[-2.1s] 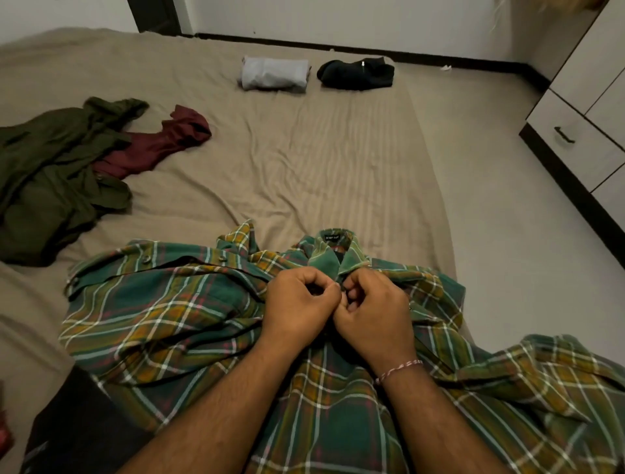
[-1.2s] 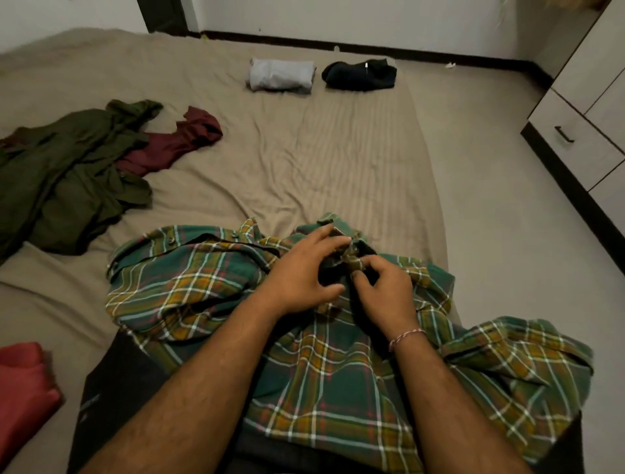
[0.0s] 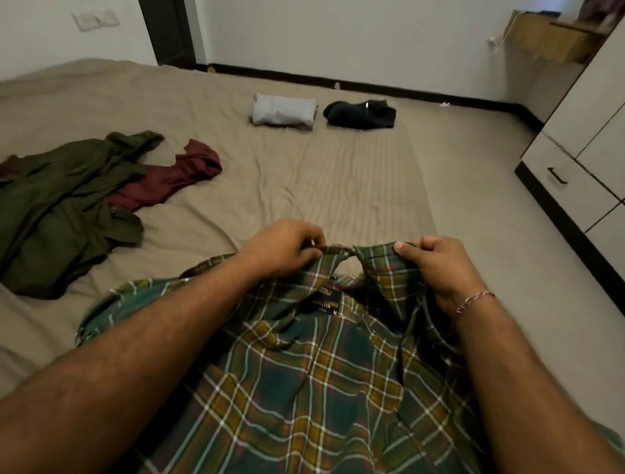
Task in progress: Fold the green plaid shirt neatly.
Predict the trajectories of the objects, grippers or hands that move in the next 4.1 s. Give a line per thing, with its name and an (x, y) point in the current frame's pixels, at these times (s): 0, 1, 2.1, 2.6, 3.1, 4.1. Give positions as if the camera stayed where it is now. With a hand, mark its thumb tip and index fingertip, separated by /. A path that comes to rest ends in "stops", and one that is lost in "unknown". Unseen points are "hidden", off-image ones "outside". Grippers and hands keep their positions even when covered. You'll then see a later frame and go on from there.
green plaid shirt: (327, 357) (332, 380) (325, 380) (325, 379) (326, 376) (317, 340)
left hand: (320, 254)/(321, 253) (327, 342)/(334, 331) (326, 332)/(327, 325) (327, 332)/(331, 331) (327, 334)/(332, 336) (305, 233)/(297, 227)
right hand: (392, 249)/(395, 259) (351, 349)/(353, 345) (342, 346)/(341, 335) (340, 343)/(338, 328) (332, 342)/(332, 330) (376, 253)/(382, 240)

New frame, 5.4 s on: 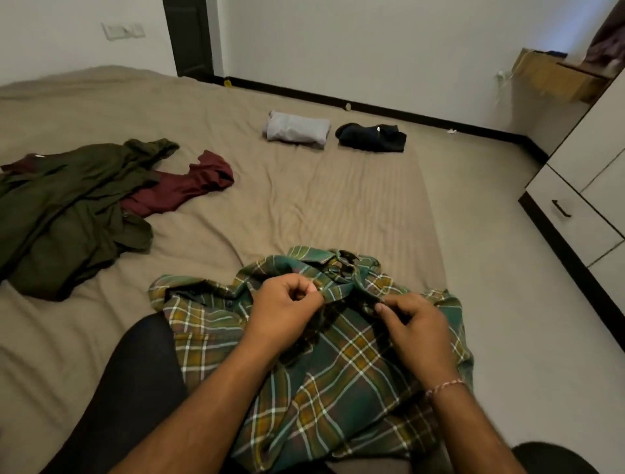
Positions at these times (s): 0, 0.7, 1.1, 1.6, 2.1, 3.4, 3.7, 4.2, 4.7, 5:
green plaid shirt: (332, 347) (321, 346) (322, 349) (324, 350) (325, 350) (327, 355) (328, 349) (334, 348) (325, 367) (323, 357)
left hand: (317, 297)/(316, 304) (348, 367)/(348, 374) (348, 366)/(345, 373) (353, 373)/(351, 377) (347, 368)/(348, 375) (342, 363)/(349, 371) (342, 359)/(348, 366) (322, 353)/(329, 344) (274, 347)/(276, 341) (294, 241)/(289, 240)
right hand: (379, 306)/(376, 304) (364, 386)/(374, 356) (369, 383)/(378, 361) (362, 381)/(381, 353) (362, 382)/(376, 341) (352, 378)/(359, 351) (357, 372)/(369, 350) (376, 367)/(373, 360) (380, 376)/(382, 383) (385, 261)/(391, 270)

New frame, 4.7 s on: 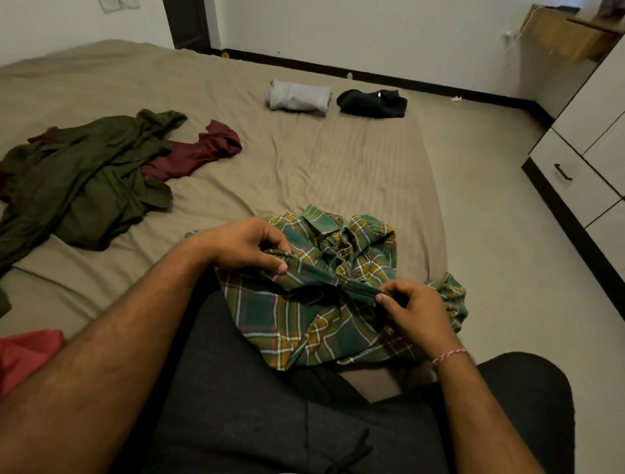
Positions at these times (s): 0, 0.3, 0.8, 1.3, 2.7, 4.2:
green plaid shirt: (330, 288) (328, 285) (338, 276) (337, 276) (330, 274) (332, 284)
left hand: (288, 271)/(289, 266) (301, 189)/(296, 189) (315, 253)/(314, 257) (337, 282)/(339, 287) (346, 284)/(343, 291) (315, 253)/(316, 257)
right hand: (376, 298)/(378, 301) (381, 205)/(386, 212) (374, 258)/(379, 264) (359, 295)/(371, 280) (345, 289)/(365, 258) (378, 294)/(384, 301)

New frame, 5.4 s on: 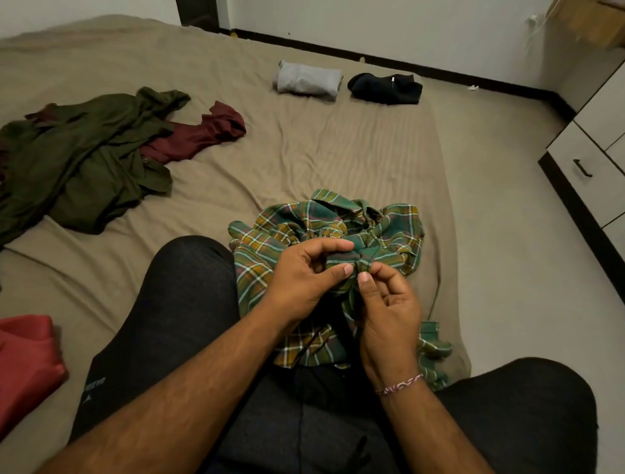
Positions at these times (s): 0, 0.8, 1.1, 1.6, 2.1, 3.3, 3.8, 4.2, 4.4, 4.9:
green plaid shirt: (337, 264) (333, 266) (335, 266) (333, 269) (334, 279) (348, 279) (347, 277) (351, 278) (350, 277) (344, 259)
left hand: (348, 268)/(349, 245) (346, 268)/(348, 253) (349, 270)/(352, 256) (345, 271)/(344, 258) (347, 273)/(352, 263) (333, 203)/(336, 213) (338, 267)/(326, 245) (340, 199)/(342, 203) (340, 228)/(346, 216) (336, 258)/(341, 256)
right hand: (361, 277)/(365, 268) (351, 281)/(356, 269) (351, 280)/(354, 268) (357, 275)/(352, 266) (367, 273)/(361, 269) (424, 248)/(421, 251) (425, 242)/(423, 248) (426, 247)/(439, 242) (398, 271)/(385, 264) (344, 289)/(363, 275)

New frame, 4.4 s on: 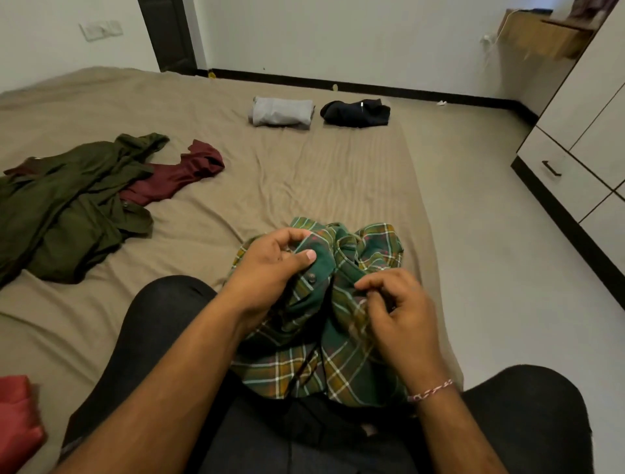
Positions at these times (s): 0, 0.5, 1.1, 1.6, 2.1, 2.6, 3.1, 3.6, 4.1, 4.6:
green plaid shirt: (327, 303) (319, 286) (314, 287) (308, 287) (308, 286) (309, 286) (310, 299) (317, 300) (323, 306) (331, 302)
left hand: (313, 256)/(317, 244) (311, 285)/(316, 283) (317, 309)/(312, 288) (312, 316)/(315, 300) (316, 312)/(313, 300) (310, 310)/(310, 295) (289, 276)/(287, 274) (326, 347)/(319, 336) (309, 294)/(303, 287) (280, 221)/(284, 216)
right hand: (373, 292)/(358, 287) (323, 316)/(338, 300) (324, 318)/(340, 295) (319, 323)/(342, 273) (317, 327)/(326, 271) (319, 319)/(330, 276) (324, 321)/(329, 311) (362, 293)/(365, 295) (384, 280)/(388, 290) (369, 247)/(370, 255)

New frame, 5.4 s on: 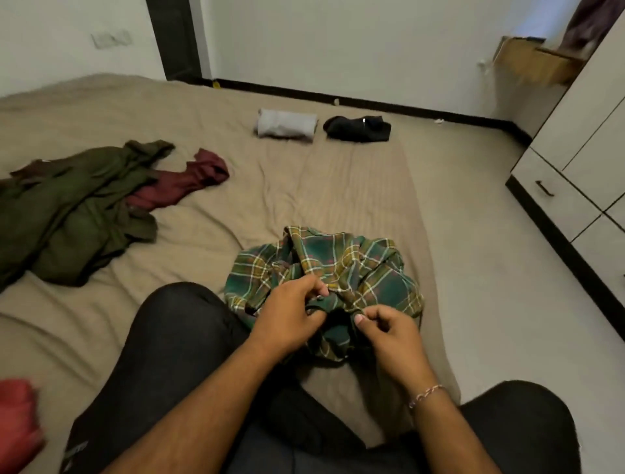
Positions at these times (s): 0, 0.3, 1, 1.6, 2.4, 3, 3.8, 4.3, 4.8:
left hand: (324, 310)/(328, 298) (333, 314)/(334, 303) (339, 315)/(338, 316) (343, 320)/(344, 309) (336, 311)/(335, 311) (331, 315)/(331, 317) (330, 310)/(333, 319) (330, 311)/(340, 307) (329, 301)/(328, 300)
right hand: (356, 318)/(358, 327) (363, 328)/(355, 316) (349, 320)/(355, 312) (351, 316)/(357, 311) (347, 319)/(349, 311) (341, 322)/(343, 309) (340, 319)/(339, 315) (333, 322)/(345, 297) (342, 322)/(349, 296)

